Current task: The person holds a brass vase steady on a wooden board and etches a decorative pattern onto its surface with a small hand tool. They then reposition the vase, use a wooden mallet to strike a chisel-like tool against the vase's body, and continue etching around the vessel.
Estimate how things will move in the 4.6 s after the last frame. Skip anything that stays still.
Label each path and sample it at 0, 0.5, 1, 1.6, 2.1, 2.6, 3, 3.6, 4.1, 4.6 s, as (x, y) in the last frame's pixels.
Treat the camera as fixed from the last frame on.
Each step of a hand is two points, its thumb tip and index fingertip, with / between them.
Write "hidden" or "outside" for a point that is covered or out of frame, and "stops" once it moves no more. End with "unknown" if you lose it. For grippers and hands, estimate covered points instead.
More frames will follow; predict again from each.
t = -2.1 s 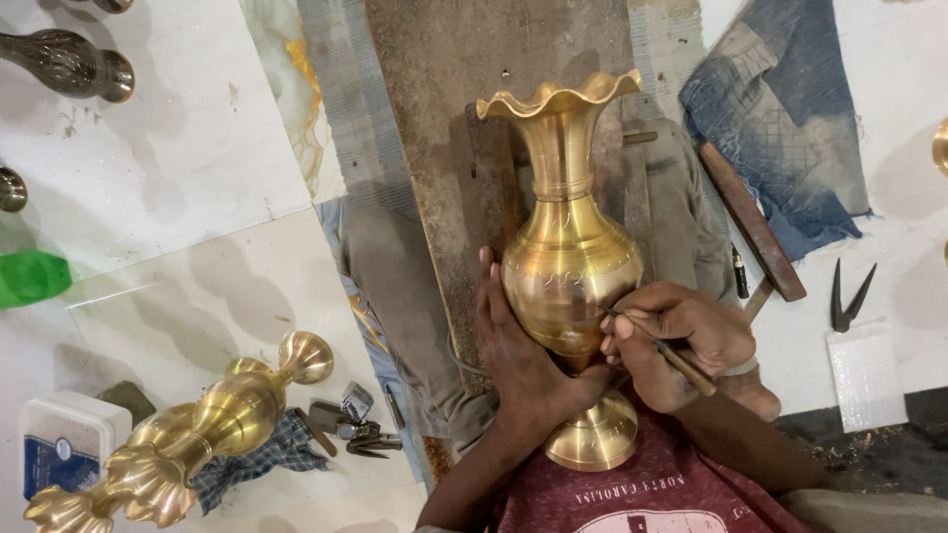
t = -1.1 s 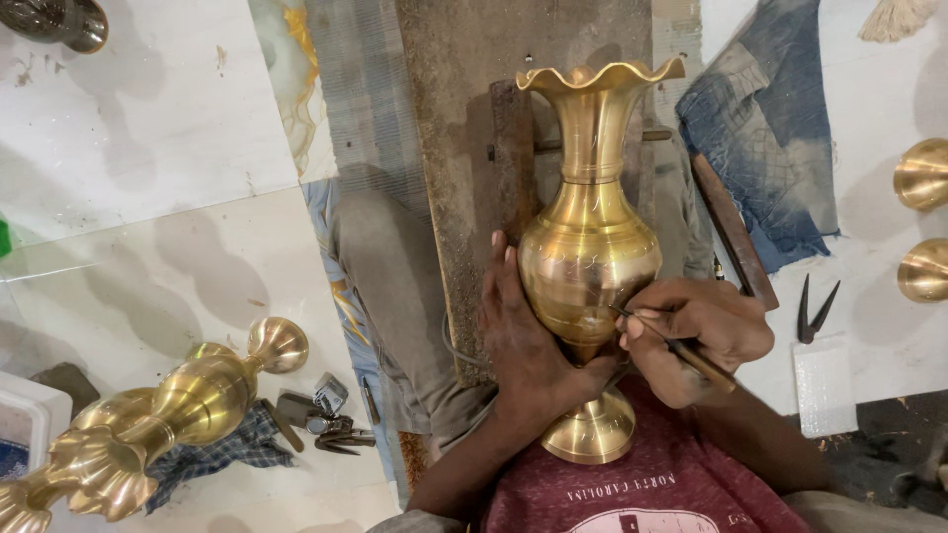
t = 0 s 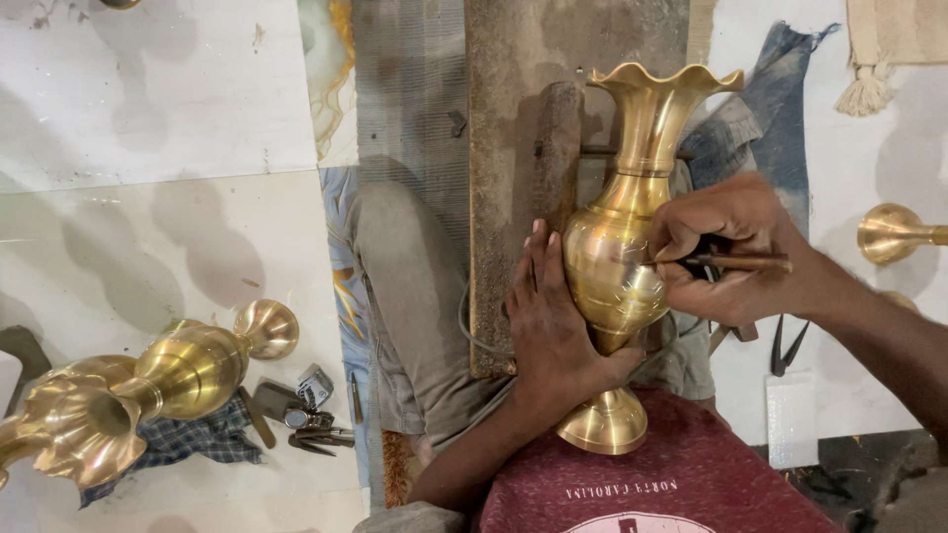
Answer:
small metal engraving chisel: (720, 262) (725, 272) (728, 295) (724, 308) (719, 327) (726, 313) (696, 268) (691, 246) (714, 258) (687, 242)
left hand: (630, 344)/(548, 235) (631, 338)/(549, 235) (632, 341)/(548, 236) (637, 338)/(550, 235) (643, 338)/(549, 236) (640, 336)/(550, 233) (633, 326)/(572, 246) (630, 329)/(544, 241) (631, 326)/(544, 225) (629, 325)/(565, 240)
right hand: (654, 281)/(692, 275) (661, 267)/(700, 263) (662, 292)/(700, 288) (667, 280)/(699, 292) (660, 314)/(695, 308) (682, 286)/(695, 286) (716, 266)/(710, 266) (708, 239)/(705, 237) (733, 248)/(727, 255) (701, 241)/(700, 241)

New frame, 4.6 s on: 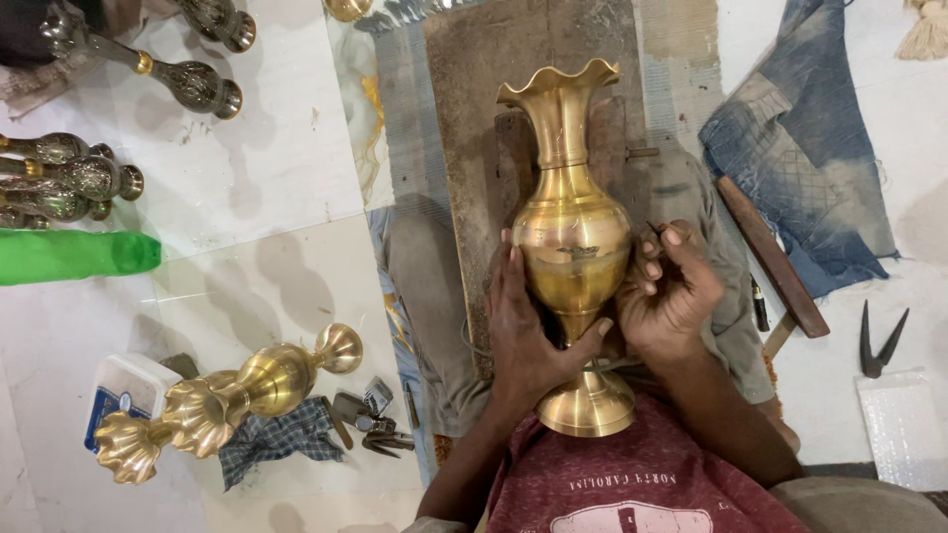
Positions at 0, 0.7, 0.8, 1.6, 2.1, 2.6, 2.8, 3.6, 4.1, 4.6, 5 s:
small metal engraving chisel: (661, 237) (568, 334) (569, 336) hidden hidden hidden hidden hidden hidden (499, 333) (500, 356)
gray cord: (472, 346) (472, 346) (472, 346) (554, 417) (577, 384) (579, 347) (579, 352) (570, 343) (575, 335) (561, 337) (561, 337)
left hand: (606, 323)/(511, 249) (591, 329)/(507, 252) (587, 329)/(504, 252) (524, 356)/(514, 311) (508, 368)/(513, 368) (459, 305)/(452, 284) (470, 291)/(468, 260) (472, 289)/(475, 254) (475, 284)/(467, 248) (516, 341)/(511, 322) (501, 351)/(515, 339)
right hand: (675, 234)/(674, 234) (538, 316)/(562, 322) (542, 326)/(559, 326) (593, 428)/(574, 417) (613, 400)/(605, 378) (716, 238)/(701, 205) (668, 178)/(685, 171) (668, 133)/(654, 135) (726, 125)/(686, 143) (693, 342)/(680, 319) (571, 427)/(571, 384)

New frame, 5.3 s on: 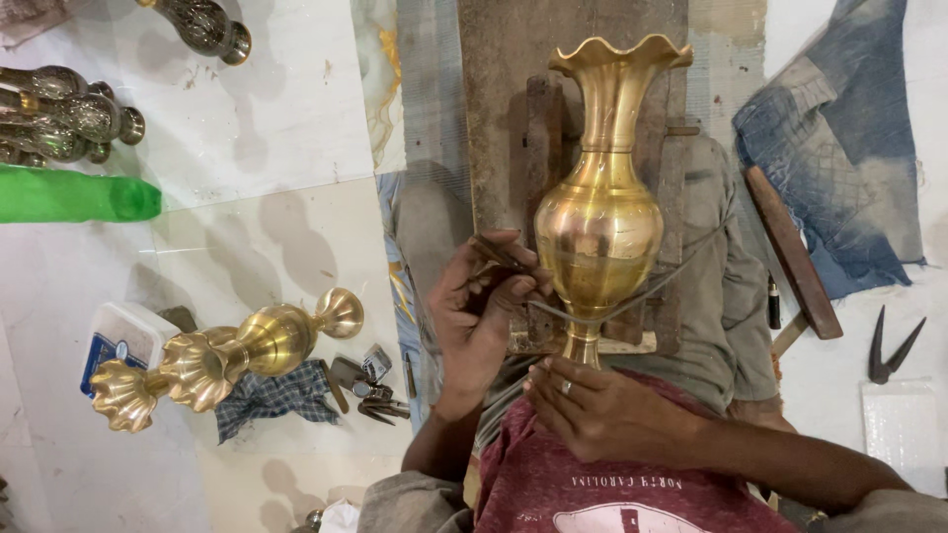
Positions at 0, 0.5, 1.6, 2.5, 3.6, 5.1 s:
small metal engraving chisel: (508, 261) (601, 212) (655, 222) (626, 223) (649, 231) hidden
flat wooden mallet stick: (792, 253) (792, 253) (865, 230) (834, 86) (906, 216) (712, 210)
left hand: (524, 277)/(512, 237) (595, 237)/(606, 188) (613, 231)/(672, 185) (603, 264)/(625, 189) (636, 258)/(665, 202) (561, 269)/(554, 222)
right hand: (550, 414)/(532, 382) (613, 386)/(606, 384) (808, 296)/(833, 276) (809, 201)/(820, 181) (841, 338)/(867, 255) (808, 236)/(811, 143)

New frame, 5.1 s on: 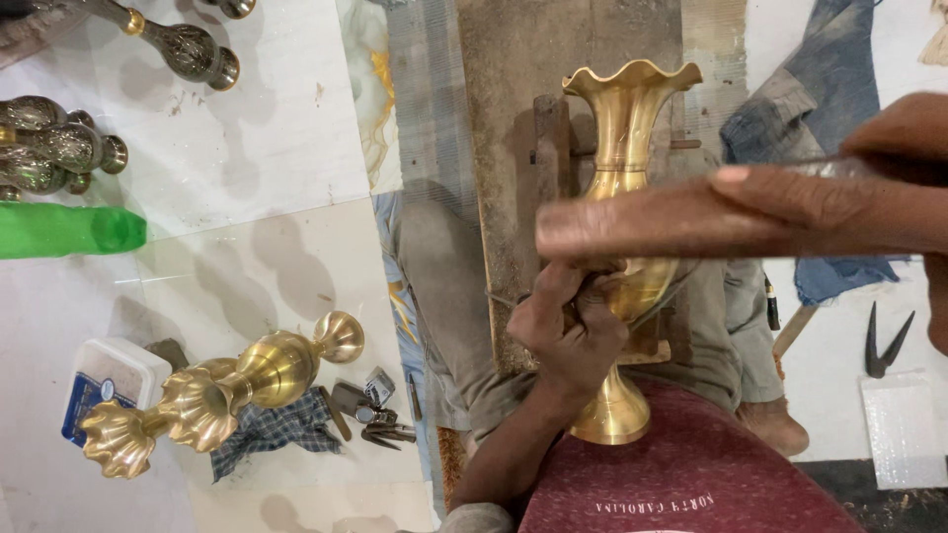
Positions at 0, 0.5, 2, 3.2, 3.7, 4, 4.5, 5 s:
small metal engraving chisel: hidden (620, 257) (638, 257) (590, 278) (646, 276) (639, 256) (650, 270) (607, 267)
flat wooden mallet stick: (711, 218) (763, 174) (796, 252) (712, 212) (898, 196) (840, 269) (813, 243) (788, 218)
left hand: (582, 283)/(576, 237) (597, 276)/(617, 232) (608, 278)/(649, 226) (575, 296)/(573, 260) (603, 276)/(642, 251) (621, 277)/(638, 231) (644, 321)/(651, 244) (598, 275)/(605, 241)
right hand: (811, 239)/(808, 151) (830, 275)/(834, 190) (854, 335)/(862, 256) (824, 263)/(822, 182) (844, 281)/(845, 201) (877, 355)/(881, 276) (877, 347)/(891, 274) (846, 276)/(857, 208)

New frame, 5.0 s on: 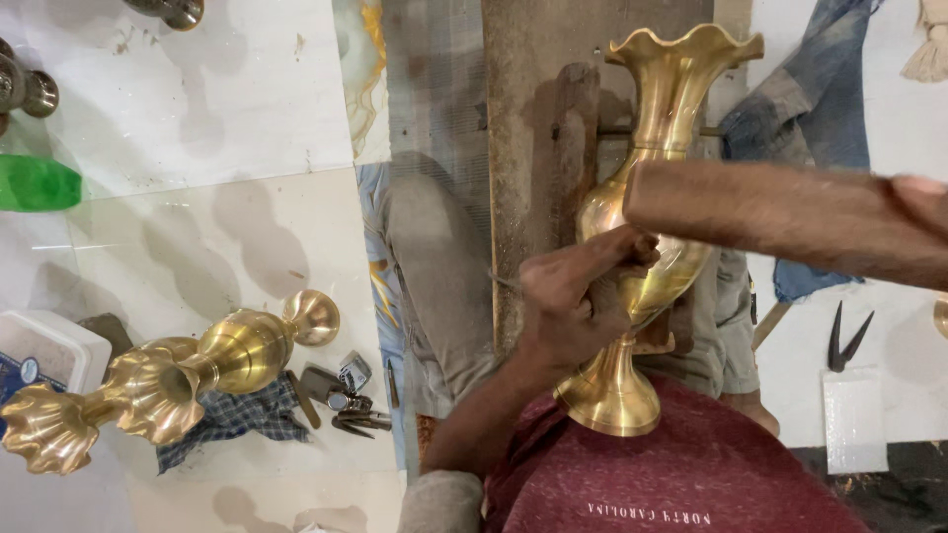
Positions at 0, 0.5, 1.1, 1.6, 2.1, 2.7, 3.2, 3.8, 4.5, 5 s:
small metal engraving chisel: (643, 252) (669, 265) (701, 282) (713, 312) (633, 270) (752, 201) (758, 231) (746, 243) (728, 259) (721, 239)
flat wooden mallet stick: (792, 215) (758, 219) (828, 310) (897, 399) (784, 399) (653, 481) (783, 315) (798, 306) (788, 321) (815, 249)
left hand: (630, 260)/(645, 224) (601, 270)/(613, 249) (675, 289)/(717, 260) (653, 276)/(734, 293) (629, 242)/(656, 250) (684, 238)/(775, 158) (688, 229)/(822, 204) (674, 227)/(789, 226) (664, 235)/(767, 242) (644, 266)/(733, 209)
right hand: (845, 274)/(861, 209) (839, 251)/(855, 190) (868, 363)/(891, 312) (833, 413)/(867, 377) (796, 435)/(820, 391) (655, 427)/(666, 394) (741, 357)/(755, 329) (788, 348)/(811, 331) (775, 362)/(785, 345) (792, 338)/(797, 303)

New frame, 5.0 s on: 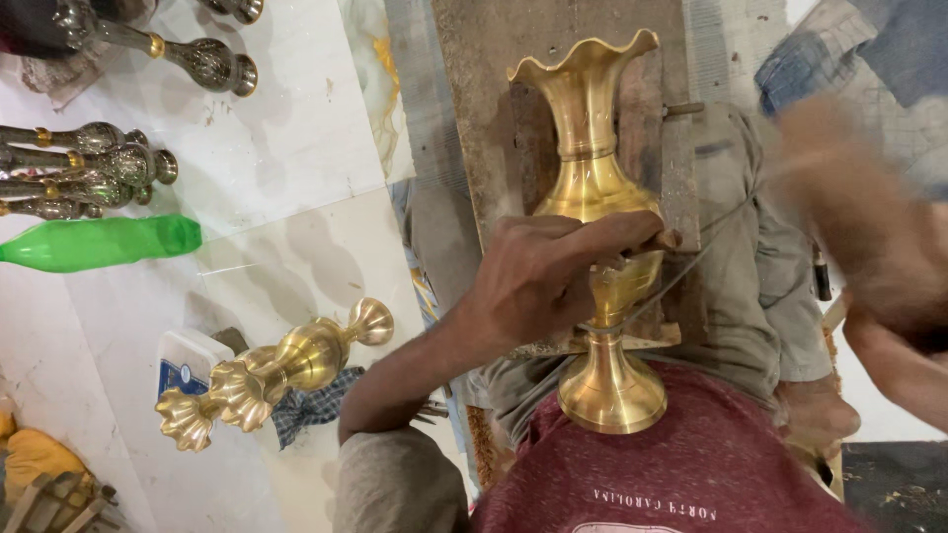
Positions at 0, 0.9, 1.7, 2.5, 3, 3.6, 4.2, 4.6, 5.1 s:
small metal engraving chisel: (652, 241) (638, 231) (678, 255) (684, 304) (670, 275) (591, 245) (599, 242) (657, 247) (681, 264)
flat wooden mallet stick: (862, 215) (764, 192) (896, 304) (772, 354) (898, 354) (777, 182) (788, 159) (878, 200) (879, 284)
left hand: (587, 272)/(647, 213) (587, 262)/(628, 214) (615, 248)/(695, 235) (663, 260)/(692, 291) (613, 268)/(689, 249) (587, 273)/(577, 232) (603, 260)/(594, 216) (620, 276)/(652, 215) (622, 258)/(705, 245)
right hand: (837, 322)/(843, 281) (744, 274)/(764, 179) (814, 370)/(869, 315) (761, 369)/(803, 347) (825, 359)/(840, 347) (831, 261)/(841, 215) (734, 256)/(754, 195) (796, 300)/(810, 267) (808, 344)/(820, 351)

